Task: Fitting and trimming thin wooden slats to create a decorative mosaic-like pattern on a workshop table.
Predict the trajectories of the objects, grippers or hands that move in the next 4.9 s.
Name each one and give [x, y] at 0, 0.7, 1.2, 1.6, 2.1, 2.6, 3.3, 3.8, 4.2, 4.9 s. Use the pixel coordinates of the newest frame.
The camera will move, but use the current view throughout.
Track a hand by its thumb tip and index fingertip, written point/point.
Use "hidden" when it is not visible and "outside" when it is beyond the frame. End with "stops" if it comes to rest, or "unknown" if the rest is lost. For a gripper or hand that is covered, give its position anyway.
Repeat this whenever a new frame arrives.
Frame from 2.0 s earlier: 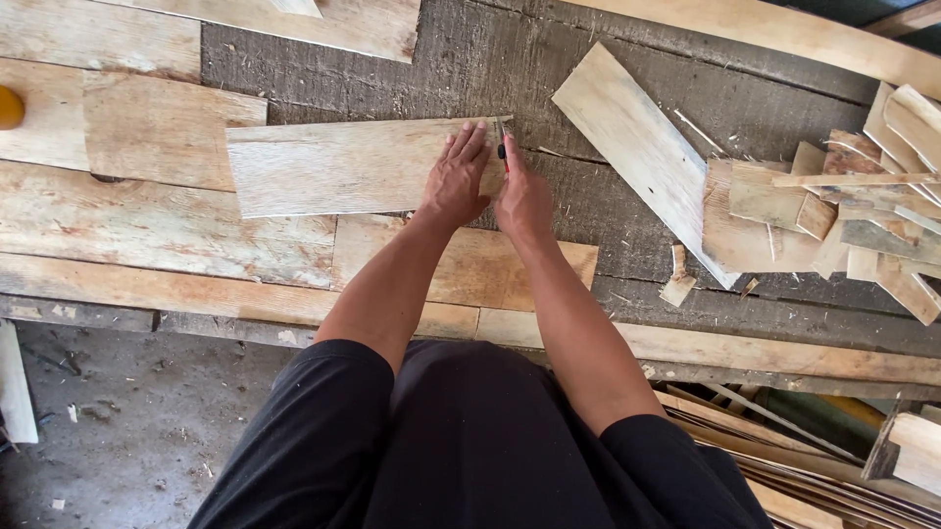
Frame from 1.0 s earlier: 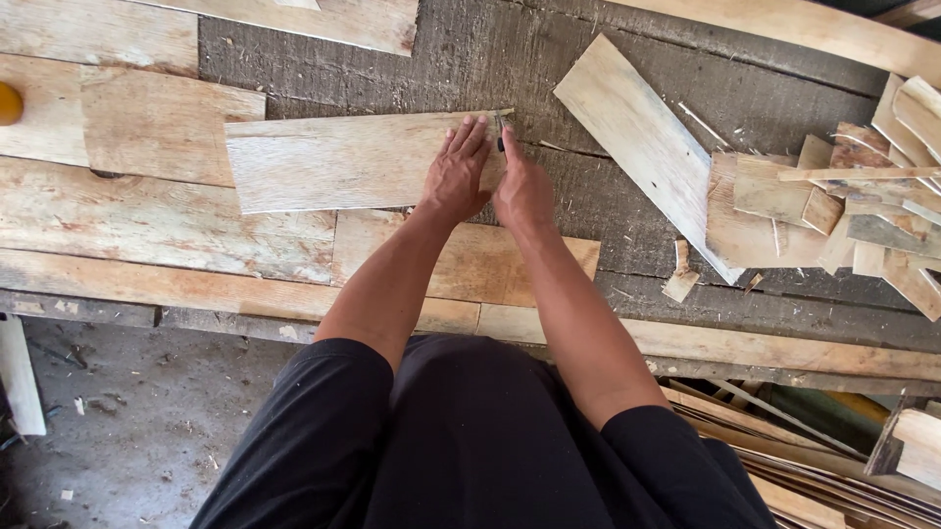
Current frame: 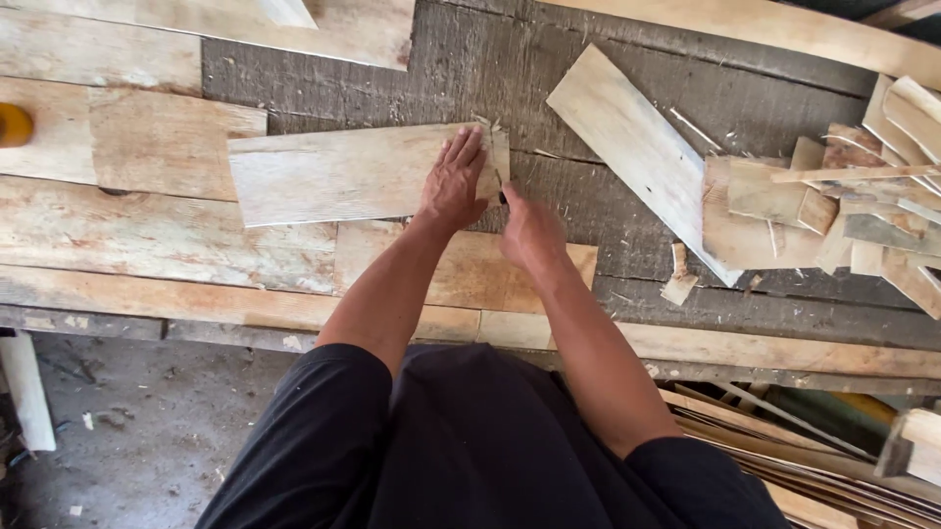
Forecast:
wide pale rectangular slat: [365, 175] [366, 175] [362, 172] [362, 179] [348, 223] [289, 260] [140, 278] [298, 226] [327, 224] [352, 216]
red utility knife: [503, 195] [537, 236] [620, 185] [624, 208] stops
narrow wood offcut strip: hidden [501, 169] [501, 169] [517, 161] [586, 178] [591, 139] [496, 117] [480, 119] [476, 116] [503, 111]
left hand: [484, 202]/[481, 147] [485, 202]/[481, 146] [442, 212]/[429, 114] [436, 150]/[444, 130] [443, 168]/[427, 165] [235, 183]/[242, 193] [12, 336]/[38, 305] [193, 255]/[203, 242] [224, 249]/[239, 241] [263, 249]/[270, 244]
right hand: [515, 226]/[509, 180] [543, 259]/[541, 217] [609, 206]/[648, 170] [517, 162]/[516, 151] [606, 154]/[583, 163] [575, 141]/[585, 142] [493, 126]/[496, 111] [486, 136]/[494, 117] [477, 131]/[490, 117] [501, 126]/[510, 110]

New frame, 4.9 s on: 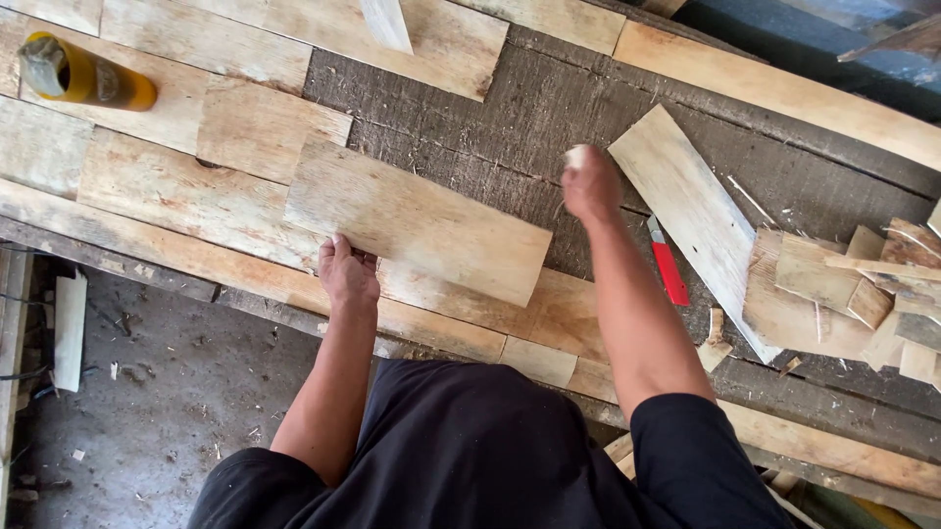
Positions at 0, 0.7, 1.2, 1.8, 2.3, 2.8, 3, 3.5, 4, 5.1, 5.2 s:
wide pale rectangular slat: [418, 223] [470, 203] [475, 199] [459, 193] stops
narrow wood offcut strip: [575, 157] [739, 224] stops
left hand: [334, 235]/[341, 232] [389, 215]/[395, 215] [324, 206]/[326, 204] [323, 202]/[328, 185] [328, 201]/[330, 181] [330, 198]/[329, 182] [341, 187]/[330, 176] [341, 190]/[337, 152] [322, 179]/[343, 160] stops
right hand: [571, 170]/[581, 157] [601, 249]/[598, 239] [585, 230]/[589, 223] [565, 225]/[569, 219] [559, 231]/[572, 226] [557, 238]/[572, 227] [558, 237]/[573, 224] [562, 242]/[575, 229] [570, 238]/[578, 231] stops

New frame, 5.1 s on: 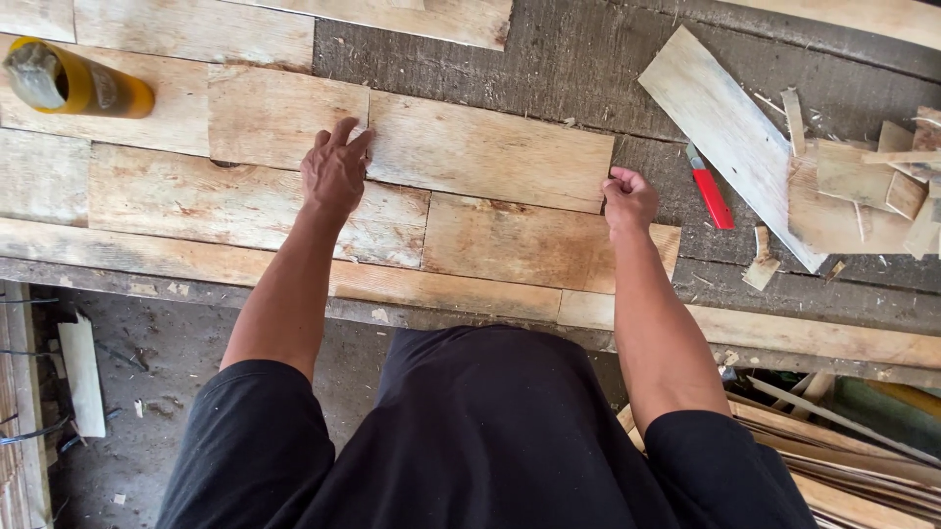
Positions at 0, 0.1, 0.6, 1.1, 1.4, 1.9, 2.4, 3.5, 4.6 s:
wide pale rectangular slat: [490, 151] [488, 151] [487, 155] [469, 151] stops
whitish slat with angled end: [725, 140] [725, 140] [725, 140] [725, 140] [725, 140] [725, 140] [733, 136] [675, 234] [576, 209]
left hand: [361, 163]/[373, 133] [361, 162]/[371, 134] [355, 161]/[365, 137] [408, 250]/[398, 233] [434, 298]/[426, 297] [462, 319]/[459, 314] [478, 324]/[473, 319] [511, 268]/[509, 244] [414, 230]/[419, 220]
right hand: [604, 181]/[610, 171] [603, 180]/[608, 172] [608, 179]/[614, 171] [627, 254]/[635, 246] [696, 245]/[717, 228] [710, 202]/[737, 175] [725, 185]/[740, 172] [698, 246]/[693, 236] [720, 212]/[721, 200]

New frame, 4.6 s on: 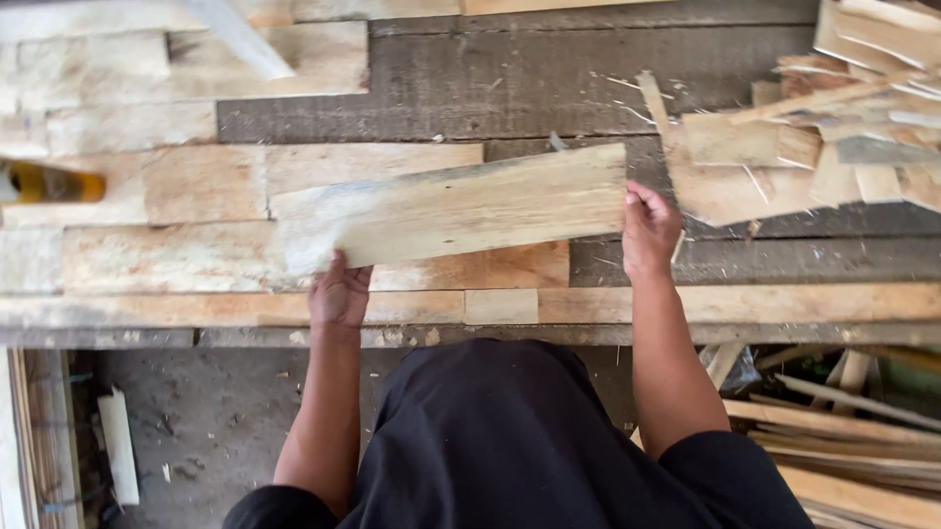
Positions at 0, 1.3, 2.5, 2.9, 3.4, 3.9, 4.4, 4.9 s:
red utility knife: [559, 143] [585, 189] [634, 161] [651, 139] [643, 131] [637, 125] [629, 126] [624, 129]
whitish slat with angled end: [453, 207] [356, 212] [519, 100] [531, 95] [524, 92] [516, 86] [511, 91] [512, 98]
left hand: [333, 250]/[340, 242] [244, 260]/[251, 262] [429, 125]/[428, 120] [440, 123]/[441, 119] [439, 122]/[437, 117] [431, 115]/[432, 116] [426, 121]/[426, 122] [425, 124]/[425, 127]
right hand: [626, 196]/[626, 185] [583, 178]/[590, 174] [663, 151]/[679, 141] [672, 139]/[693, 127] [662, 132]/[677, 123] [651, 127]/[670, 119] [641, 128]/[658, 118] [642, 132]/[658, 123]

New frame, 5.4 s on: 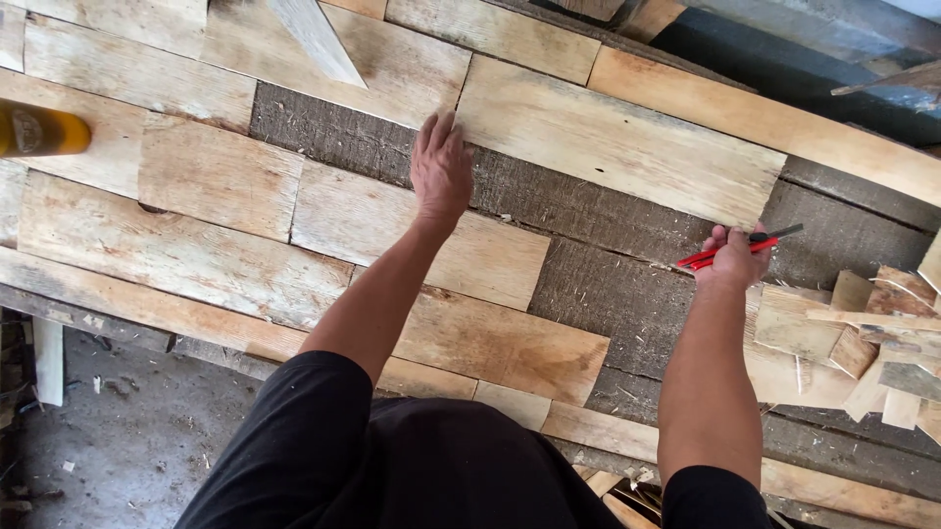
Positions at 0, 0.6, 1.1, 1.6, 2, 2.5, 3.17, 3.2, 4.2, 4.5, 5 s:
red utility knife: [731, 250] [744, 280] [714, 382] [700, 427] [710, 381] [825, 293] [938, 231] [939, 232] [865, 281] [802, 319] [878, 245]
whitish slat with angled end: [617, 143] [625, 161] [580, 268] [726, 233] [916, 402] outside outside stops
left hand: [464, 148]/[456, 126] [464, 136]/[467, 117] [396, 200]/[396, 180] [427, 214]/[433, 209] [472, 268]/[475, 262] [487, 289]/[484, 279] [485, 287]/[480, 278] [486, 287]/[480, 278] [493, 281]/[488, 272] [488, 281]/[484, 274] [483, 276]/[479, 268]
right hand: [738, 228]/[762, 224] [757, 255]/[776, 252] [727, 354]/[727, 354] [721, 409]/[724, 406] [748, 379]/[746, 367] [815, 276]/[820, 269] [933, 219]/outside [933, 217]/outside [870, 259]/[880, 262] [805, 301]/[817, 295] [865, 243]/[887, 223]

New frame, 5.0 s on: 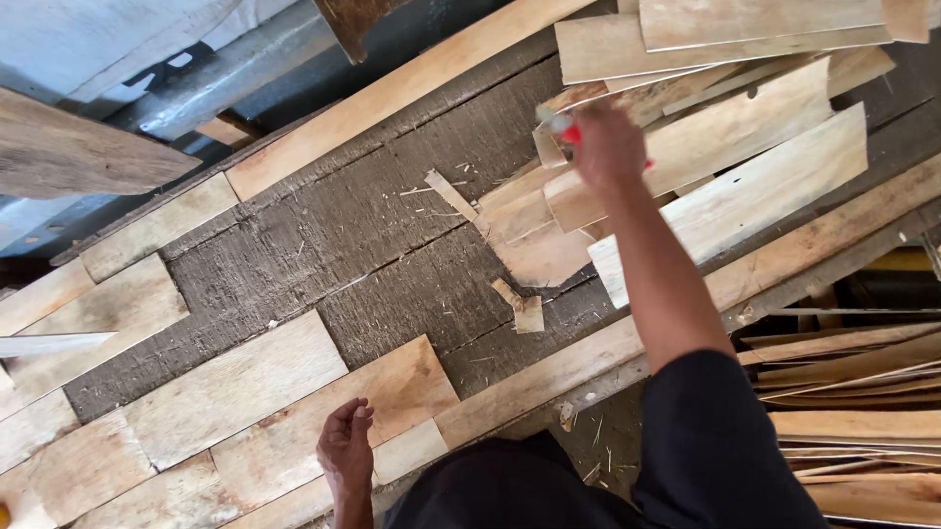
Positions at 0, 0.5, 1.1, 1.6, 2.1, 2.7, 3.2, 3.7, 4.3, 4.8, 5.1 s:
red utility knife: [591, 140] [631, 76] [613, 95] [580, 291] [609, 283] [621, 235] [613, 299] [582, 283] [651, 248] [666, 250] [682, 256]
wide tan slat with rough end: [762, 21] [762, 21] [762, 21] [694, 144] [643, 255] stops
long tan rectangular slat: [684, 51] [684, 51] [681, 42] [593, 237] [593, 296] [669, 333] [629, 340] [535, 341] [492, 288] [488, 292] [485, 285]
left hand: [359, 409]/[359, 403] [353, 407]/[352, 401] [353, 407]/[352, 401] [366, 394]/[366, 387] [397, 377]/[397, 368] [415, 364]/[414, 354] [459, 332]/[469, 328] [450, 356]/[456, 337] [436, 362]/[434, 343] stops
right hand: [582, 147]/[577, 124] [614, 77]/[614, 50] [599, 87]/[599, 80] [576, 262]/[578, 258] [593, 279]/[628, 268] [626, 212]/[648, 199] [613, 277]/[628, 261] [564, 263]/[571, 250] [612, 240]/[696, 246] [642, 238]/[713, 257] [688, 234]/[686, 234]

